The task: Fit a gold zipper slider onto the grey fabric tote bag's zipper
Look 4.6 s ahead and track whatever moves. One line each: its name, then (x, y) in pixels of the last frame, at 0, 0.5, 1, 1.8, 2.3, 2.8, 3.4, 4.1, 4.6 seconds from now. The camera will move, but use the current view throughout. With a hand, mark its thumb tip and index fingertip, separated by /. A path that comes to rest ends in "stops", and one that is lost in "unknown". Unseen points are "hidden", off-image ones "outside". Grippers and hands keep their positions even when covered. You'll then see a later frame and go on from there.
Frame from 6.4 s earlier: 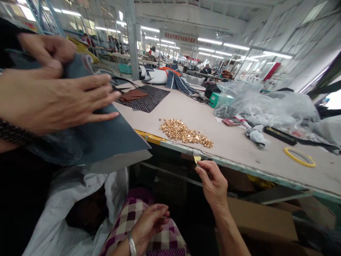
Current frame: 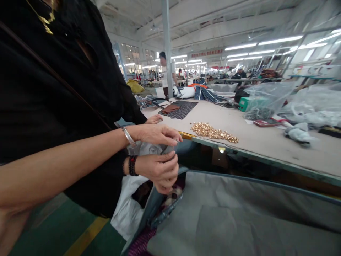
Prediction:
grey fabric tote bag: (229, 217) (227, 224) (224, 233) (220, 245) (203, 230) (187, 217) (203, 197) (207, 190) (207, 189)

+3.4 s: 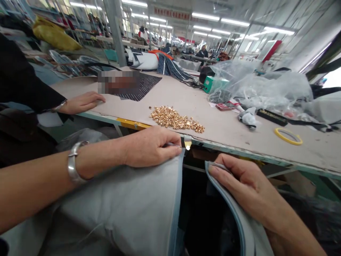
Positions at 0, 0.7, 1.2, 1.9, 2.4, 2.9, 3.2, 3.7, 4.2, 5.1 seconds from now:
grey fabric tote bag: (165, 210) (168, 168) (171, 164) (171, 163) (172, 162) (173, 160) stops
left hand: (183, 154)/(175, 160) (182, 144)/(177, 150) (184, 144)/(179, 150) (185, 144)/(180, 149) (186, 143)/(180, 149) (186, 142)/(181, 147) (186, 142)/(180, 147) (186, 140)/(180, 145) (186, 139)/(181, 143) (188, 138)/(183, 139)
right hand: (208, 168)/(218, 184) (189, 146)/(197, 155) (189, 146)/(197, 153) (188, 146)/(195, 153) (188, 145)/(194, 151) (188, 143)/(193, 151) (189, 142)/(193, 150) (188, 140)/(194, 149) (188, 139)/(193, 147) (191, 135)/(195, 143)

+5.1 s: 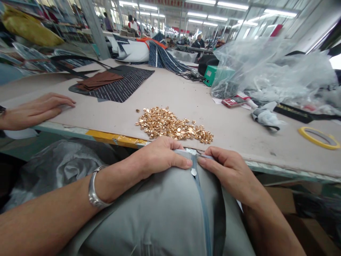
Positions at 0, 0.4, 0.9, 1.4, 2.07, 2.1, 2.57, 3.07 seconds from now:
gold zipper slider: (194, 172) (195, 173) (194, 173) (194, 173) (195, 174) (195, 174) (193, 175) (193, 188)
grey fabric tote bag: (170, 210) (171, 222) (172, 220) (173, 221) (173, 220) (173, 219) (175, 222) (176, 232)
left hand: (194, 167)/(185, 164) (197, 166)/(191, 162) (201, 162)/(195, 162) (200, 164)/(195, 163) (202, 161)/(197, 163) (202, 161)/(197, 163) (199, 164)/(196, 165) (199, 173)/(195, 174)
right hand: (199, 159)/(206, 170) (203, 161)/(206, 171) (204, 158)/(205, 167) (203, 161)/(209, 172) (204, 161)/(206, 172) (204, 161)/(206, 172) (196, 172)/(201, 171) (196, 184)/(199, 171)

